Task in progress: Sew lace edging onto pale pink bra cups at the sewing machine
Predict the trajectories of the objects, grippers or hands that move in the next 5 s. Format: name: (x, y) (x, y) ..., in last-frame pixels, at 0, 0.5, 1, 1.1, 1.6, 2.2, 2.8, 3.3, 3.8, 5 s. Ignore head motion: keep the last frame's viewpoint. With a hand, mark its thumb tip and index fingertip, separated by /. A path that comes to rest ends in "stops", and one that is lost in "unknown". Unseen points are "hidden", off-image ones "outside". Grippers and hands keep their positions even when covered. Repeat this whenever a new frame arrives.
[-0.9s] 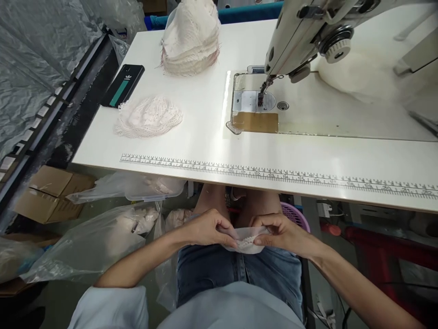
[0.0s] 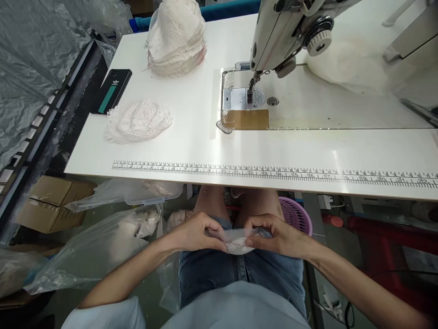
left hand: (231, 252)/(231, 245) (235, 249)/(233, 245) (238, 249)/(237, 243) (238, 247)/(236, 242) (234, 244)/(233, 242) (233, 239)/(234, 239) (234, 250)/(235, 243) (232, 246)/(231, 244) (231, 245)/(230, 246) (234, 243)/(230, 244)
right hand: (245, 244)/(247, 245) (245, 244)/(248, 246) (244, 241)/(245, 235) (247, 240)/(246, 229) (243, 240)/(249, 236) (241, 242)/(242, 240) (242, 236)/(248, 243) (242, 240)/(242, 228) (237, 244)/(239, 245) (238, 247)/(239, 244)

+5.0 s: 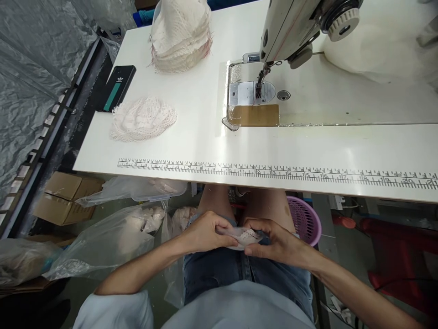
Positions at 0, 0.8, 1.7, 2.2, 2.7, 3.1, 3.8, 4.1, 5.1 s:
pale pink lace and mesh cup piece: (243, 238) (243, 243) (243, 238) (240, 236) (282, 212) (312, 229) (359, 283) (356, 268) (335, 269)
left hand: (239, 244)/(234, 245) (242, 246)/(234, 247) (237, 241)/(234, 240) (239, 233)/(229, 235) (174, 96)/(153, 120) (346, 241)/(326, 202) (408, 295)/(337, 259) (400, 281)/(338, 254) (377, 285)/(329, 258)
right hand: (244, 248)/(244, 245) (245, 243)/(250, 248) (253, 247)/(256, 238) (254, 235)/(258, 238) (322, 198)/(315, 195) (343, 209)/(320, 207) (387, 244)/(369, 248) (415, 276)/(386, 264) (357, 258)/(341, 259)

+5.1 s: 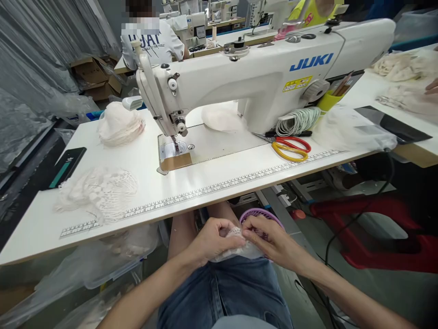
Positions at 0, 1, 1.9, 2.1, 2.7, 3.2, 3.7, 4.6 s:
pale pink lace and mesh cup piece: (240, 246) (231, 246) (229, 251) (229, 254) (226, 262) (219, 255) (221, 251) (222, 255)
left hand: (250, 242)/(238, 240) (231, 258)/(223, 250) (232, 250)/(217, 252) (233, 255)/(221, 254) (234, 254)/(222, 251) (224, 248)/(217, 249) (222, 241)/(212, 253) (224, 253)/(217, 253)
right hand: (244, 231)/(245, 238) (235, 236)/(246, 244) (231, 243)/(236, 247) (231, 246)/(236, 250) (231, 264)/(233, 249) (226, 271)/(230, 253) (223, 240)/(234, 247) (221, 243)/(236, 249)

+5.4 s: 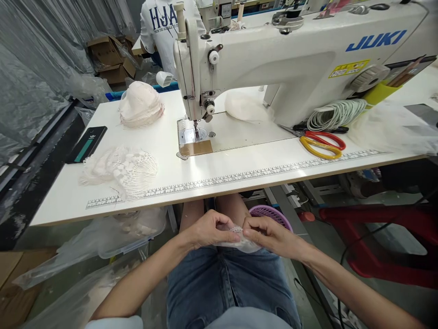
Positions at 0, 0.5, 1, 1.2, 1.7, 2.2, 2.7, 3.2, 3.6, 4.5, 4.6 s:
pale pink lace and mesh cup piece: (241, 240) (233, 238) (192, 208) (192, 167) (191, 160) (188, 157) (191, 150) stops
left hand: (243, 240)/(235, 240) (239, 237)/(230, 239) (207, 176)/(197, 181) (197, 145)/(184, 141) (195, 144)/(185, 135) (197, 144)/(188, 137) (186, 132)/(186, 135) (190, 134)/(200, 134) (189, 133)/(199, 131) (194, 139)/(198, 133) (195, 139)/(198, 133)
right hand: (244, 231)/(254, 241) (239, 231)/(246, 238) (212, 172)/(224, 177) (205, 143)/(211, 144) (211, 136)/(208, 141) (209, 141)/(202, 146) (208, 139)/(199, 144) (207, 140)/(200, 143) (207, 140)/(199, 140) stops

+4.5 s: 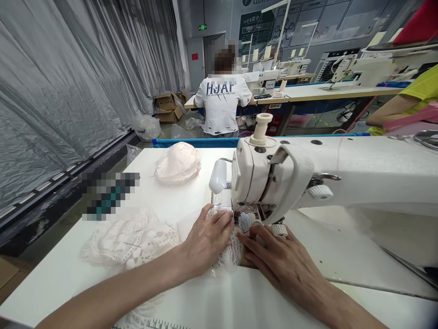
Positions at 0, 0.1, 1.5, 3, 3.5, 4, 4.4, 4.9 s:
pale pink lace and mesh cup piece: (229, 254) (229, 254) outside hidden hidden hidden hidden outside
pale pink lace and mesh cup piece: (142, 313) (142, 313) (142, 313) (129, 323) (161, 296) outside hidden hidden
left hand: (231, 235)/(237, 224) (232, 234)/(237, 224) (243, 279)/(240, 271) (157, 278)/(167, 268) (181, 258)/(177, 244) unknown
right hand: (251, 247)/(240, 238) (250, 246)/(239, 236) (261, 267)/(263, 279) unknown

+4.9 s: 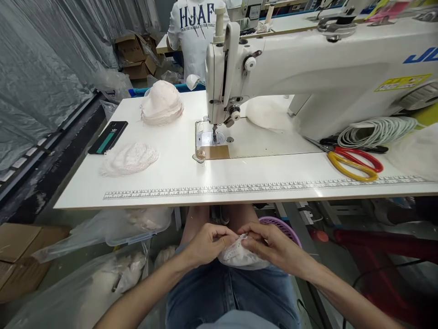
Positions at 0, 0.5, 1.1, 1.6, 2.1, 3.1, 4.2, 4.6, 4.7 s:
pale pink lace and mesh cup piece: (242, 254) (240, 249) (230, 239) (231, 247) (228, 249) (224, 252) (218, 252) stops
left hand: (239, 236)/(242, 242) (236, 248)/(239, 242) (211, 242)/(223, 247) (226, 248)/(226, 249) (223, 263)/(221, 255) (220, 260)/(216, 258) (216, 256)/(211, 258) stops
right hand: (242, 239)/(240, 239) (239, 241)/(243, 245) (239, 238)/(244, 244) (238, 238)/(242, 244) (233, 247)/(237, 250) (229, 253)/(231, 256) (221, 254)/(225, 256) stops

